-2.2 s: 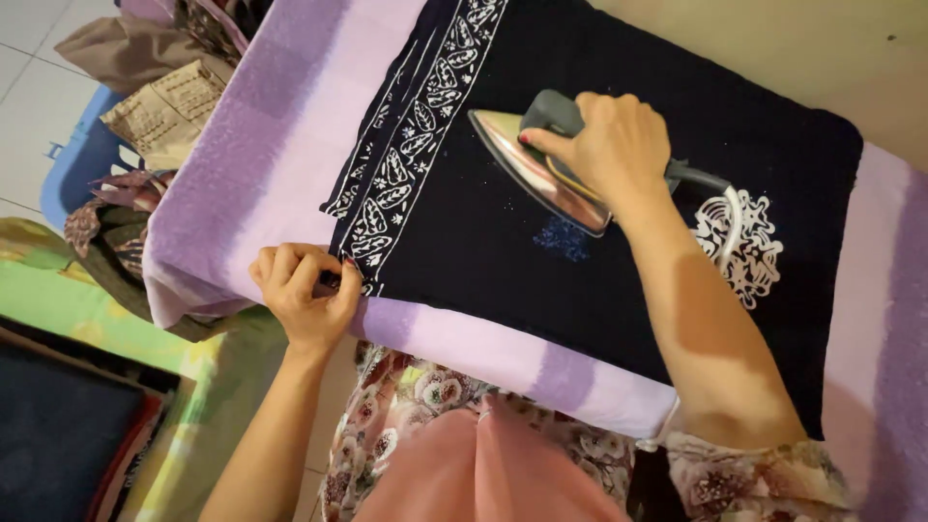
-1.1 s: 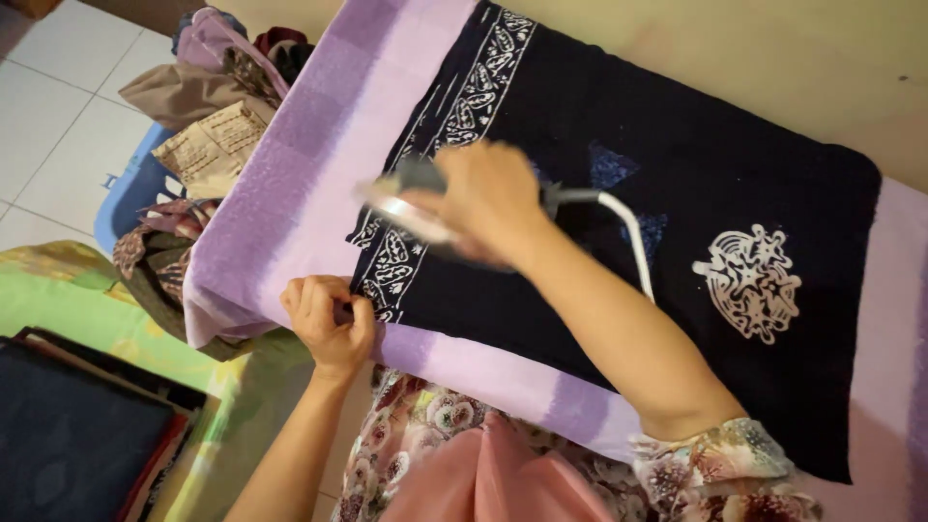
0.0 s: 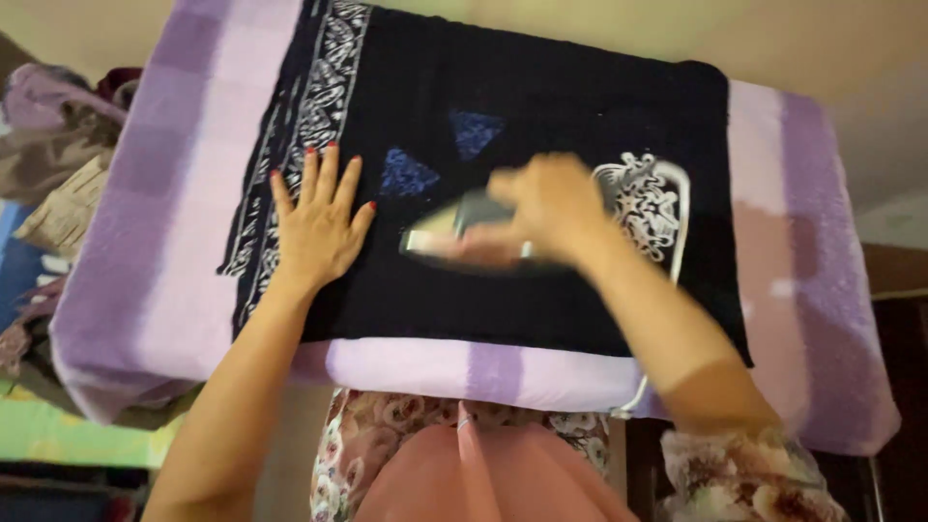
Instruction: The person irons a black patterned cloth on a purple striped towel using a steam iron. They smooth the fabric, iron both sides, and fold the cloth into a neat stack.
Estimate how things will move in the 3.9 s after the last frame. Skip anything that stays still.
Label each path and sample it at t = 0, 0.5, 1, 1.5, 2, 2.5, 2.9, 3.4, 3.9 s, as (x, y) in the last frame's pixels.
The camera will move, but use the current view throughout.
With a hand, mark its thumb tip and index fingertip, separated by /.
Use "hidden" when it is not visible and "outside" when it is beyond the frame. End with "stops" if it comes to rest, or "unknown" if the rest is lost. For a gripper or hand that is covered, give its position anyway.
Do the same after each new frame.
grey and chrome clothes iron: (500, 229) (708, 201) (579, 211) (428, 147) (402, 107) (392, 169) (464, 175) (324, 94) (425, 171)
left hand: (371, 206)/(356, 162) (507, 226)/(509, 175) (444, 198)/(447, 152) (315, 154)/(304, 116) (297, 158)/(297, 118) (290, 152)/(292, 113) (285, 150)/(281, 112) (203, 118)/(168, 80) (294, 127)/(274, 83)
right hand: (471, 245)/(510, 207) (667, 179)/(725, 190) (556, 217)/(597, 188) (429, 161)/(466, 139) (390, 109)/(438, 94) (393, 185)/(435, 158) (477, 185)/(529, 163) (320, 91)/(372, 74) (423, 181)/(474, 161)

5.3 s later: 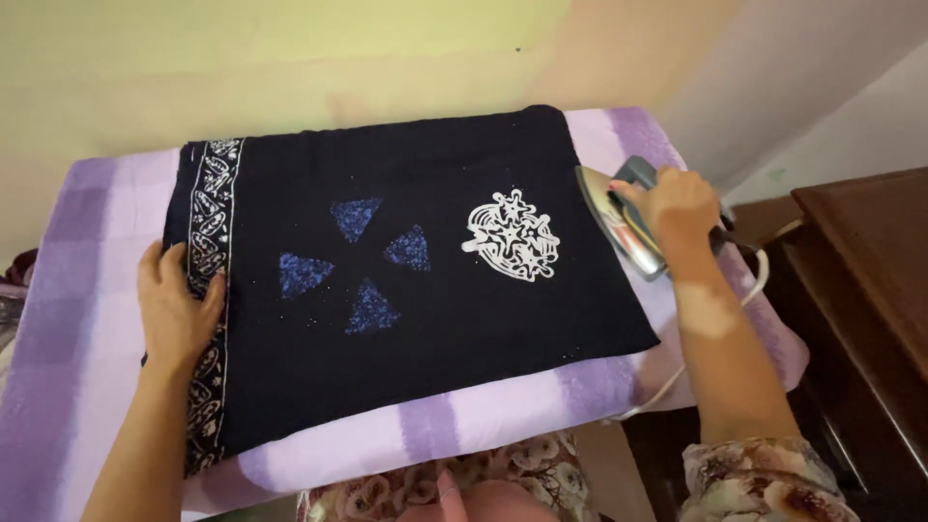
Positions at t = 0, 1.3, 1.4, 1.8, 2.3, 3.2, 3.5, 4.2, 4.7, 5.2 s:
grey and chrome clothes iron: (638, 215) (673, 219) (673, 219) (673, 219) (567, 284) (456, 247) (423, 183) (282, 217) (188, 213) (167, 194)
black patterned cloth: (399, 276) (405, 302) (411, 329) (397, 314) (397, 314) (397, 314) (397, 314) (410, 307) (399, 303) (398, 302)
left hand: (220, 279)/(181, 246) (183, 443)/(175, 416) (196, 491)/(183, 467) (184, 402)/(142, 410) (410, 330)/(409, 278) (353, 312)/(345, 261) (287, 271)/(280, 232) (223, 231)/(195, 222) (189, 218)/(155, 204) (130, 224)/(82, 220)
right hand: (610, 185)/(664, 198) (659, 345)/(664, 289) (661, 383)/(661, 314) (671, 216)/(697, 199) (548, 279)/(587, 262) (450, 270)/(491, 233) (415, 190)/(455, 171) (314, 236)/(349, 197) (236, 221)/(273, 182) (194, 189)/(234, 162)

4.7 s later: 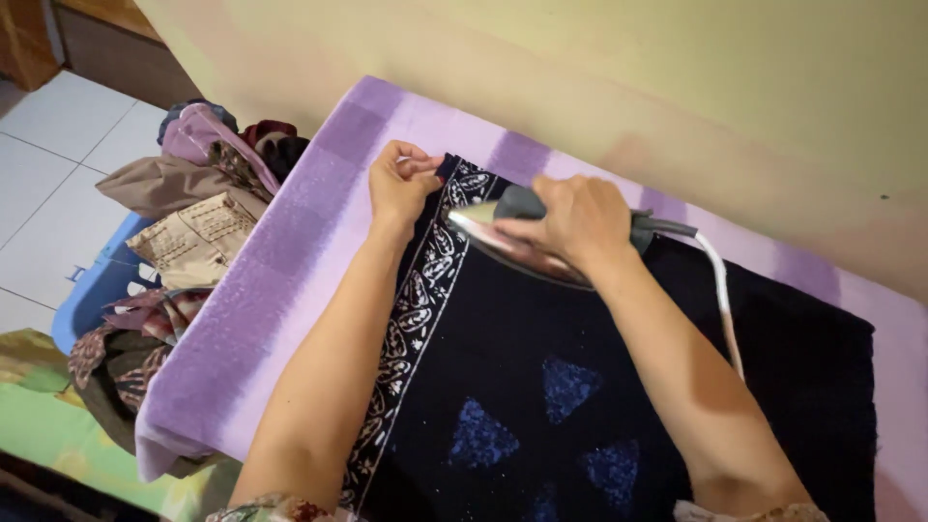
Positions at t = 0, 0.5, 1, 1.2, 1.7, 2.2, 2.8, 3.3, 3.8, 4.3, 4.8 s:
grey and chrome clothes iron: (531, 235) (502, 194) (476, 256) (537, 308) (483, 214) (475, 310) (540, 376) (675, 239) (644, 257) (697, 459) (796, 335)
left hand: (437, 183)/(421, 157) (391, 163)/(363, 143) (340, 152)/(308, 130) (338, 151)/(306, 131) (337, 142)/(308, 124) (345, 149)/(313, 127) (481, 203)/(482, 169) (506, 228)/(498, 187) (500, 226)/(496, 182) (496, 218)/(488, 173) (493, 221)/(482, 176)
right hand: (504, 226)/(551, 205) (477, 172)/(521, 164) (458, 234)/(505, 218) (519, 303)/(567, 284) (463, 206)/(519, 195) (468, 324)/(505, 287) (505, 403)/(542, 359) (629, 217)/(674, 214) (599, 232)/(641, 216) (592, 442)/(626, 408) (705, 295)/(756, 295)

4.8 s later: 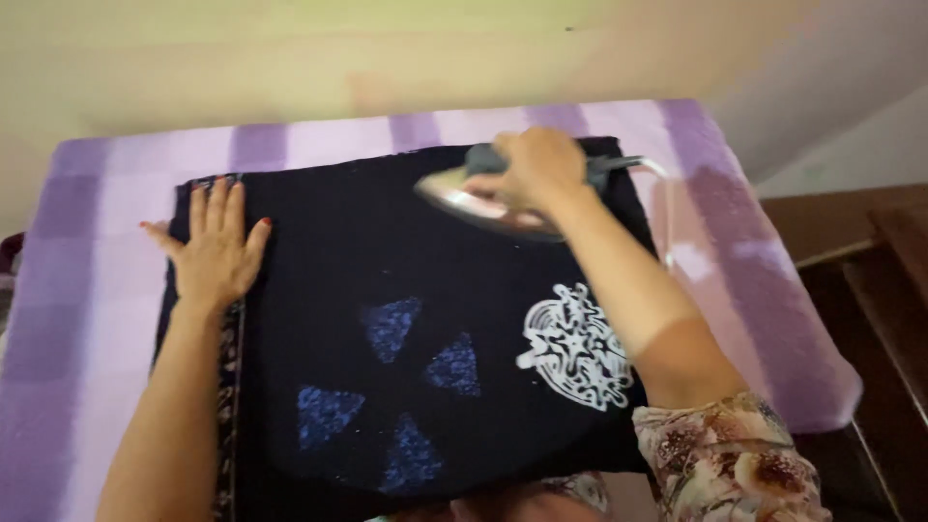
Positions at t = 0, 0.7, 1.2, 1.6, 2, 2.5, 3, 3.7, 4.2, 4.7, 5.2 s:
grey and chrome clothes iron: (500, 193) (672, 277) (660, 275) (661, 265) (646, 219) (641, 192) (610, 161) (635, 193) (574, 174) (500, 171) (598, 165)
black patterned cloth: (413, 322) (413, 322) (409, 303) (404, 306) (405, 308) (424, 318) stops
left hand: (265, 225)/(233, 188) (545, 171)/(544, 145) (579, 142)/(571, 141) (585, 158)/(581, 137) (584, 160)/(579, 139) (578, 192)/(585, 170) (581, 234)/(556, 167) (547, 226)/(544, 189) (438, 238)/(437, 191) (380, 234)/(382, 190) (371, 237)/(375, 192)
right hand: (468, 193)/(511, 170) (641, 260)/(689, 256) (637, 266)/(682, 260) (635, 246)/(682, 246) (619, 192)/(666, 190) (616, 165)/(659, 161) (595, 128)/(633, 126) (613, 180)/(655, 164) (550, 173)/(583, 148) (472, 175)/(501, 143) (567, 161)/(595, 138)

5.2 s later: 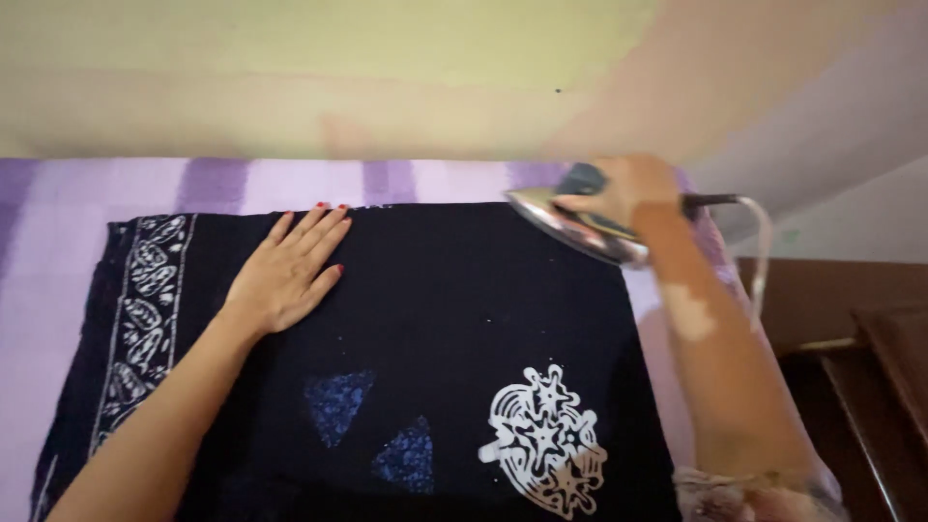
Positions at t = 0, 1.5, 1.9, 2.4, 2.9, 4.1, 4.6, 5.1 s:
grey and chrome clothes iron: (587, 215) (592, 217) (476, 450) (393, 229) (244, 311) outside (418, 219) (502, 491)
left hand: (339, 271)/(348, 222) (445, 307)/(443, 258) (344, 298)/(334, 241) (230, 250)/(223, 214) (158, 240)/(142, 212) (265, 233)/(249, 189) (285, 248)/(261, 199) (275, 249)/(253, 203)
right hand: (556, 207)/(587, 185) (557, 198)/(602, 187) (462, 448)/(496, 398) (376, 215)/(426, 193) (271, 316)/(320, 265) outside/(338, 471) (403, 200)/(453, 180) (482, 512)/(507, 447)

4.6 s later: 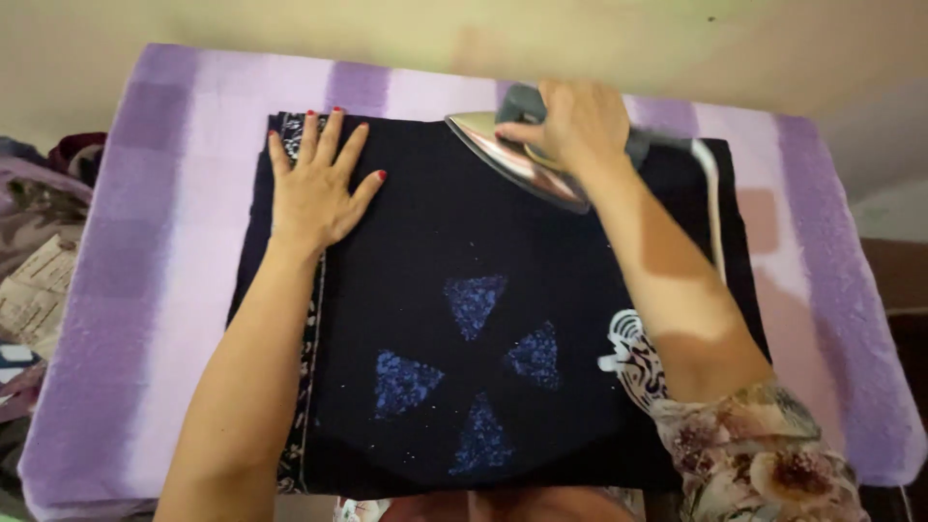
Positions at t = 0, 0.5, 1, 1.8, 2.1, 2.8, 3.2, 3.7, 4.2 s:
grey and chrome clothes iron: (529, 148) (607, 404) (663, 233) (749, 358) (822, 356) (875, 388) stops
black patterned cloth: (500, 304) (500, 304) (500, 304) (468, 299) (472, 300) (482, 307) (514, 383) (518, 289) (488, 221)
left hand: (379, 173)/(358, 124) (367, 174)/(347, 128) (424, 290)/(420, 222) (257, 429)/(206, 419) (254, 442)/(188, 456) (260, 484)/(256, 470) (221, 507)/(184, 470) (166, 247)/(187, 228) (273, 164)/(267, 122)
right hand: (498, 136)/(550, 119) (557, 436)/(583, 381) (610, 208)/(658, 203) (682, 328)/(723, 312) (763, 297)/(828, 319) (716, 453)/(732, 442) (820, 475)/(819, 411) (821, 239)/(817, 210) (681, 169)/(697, 160)

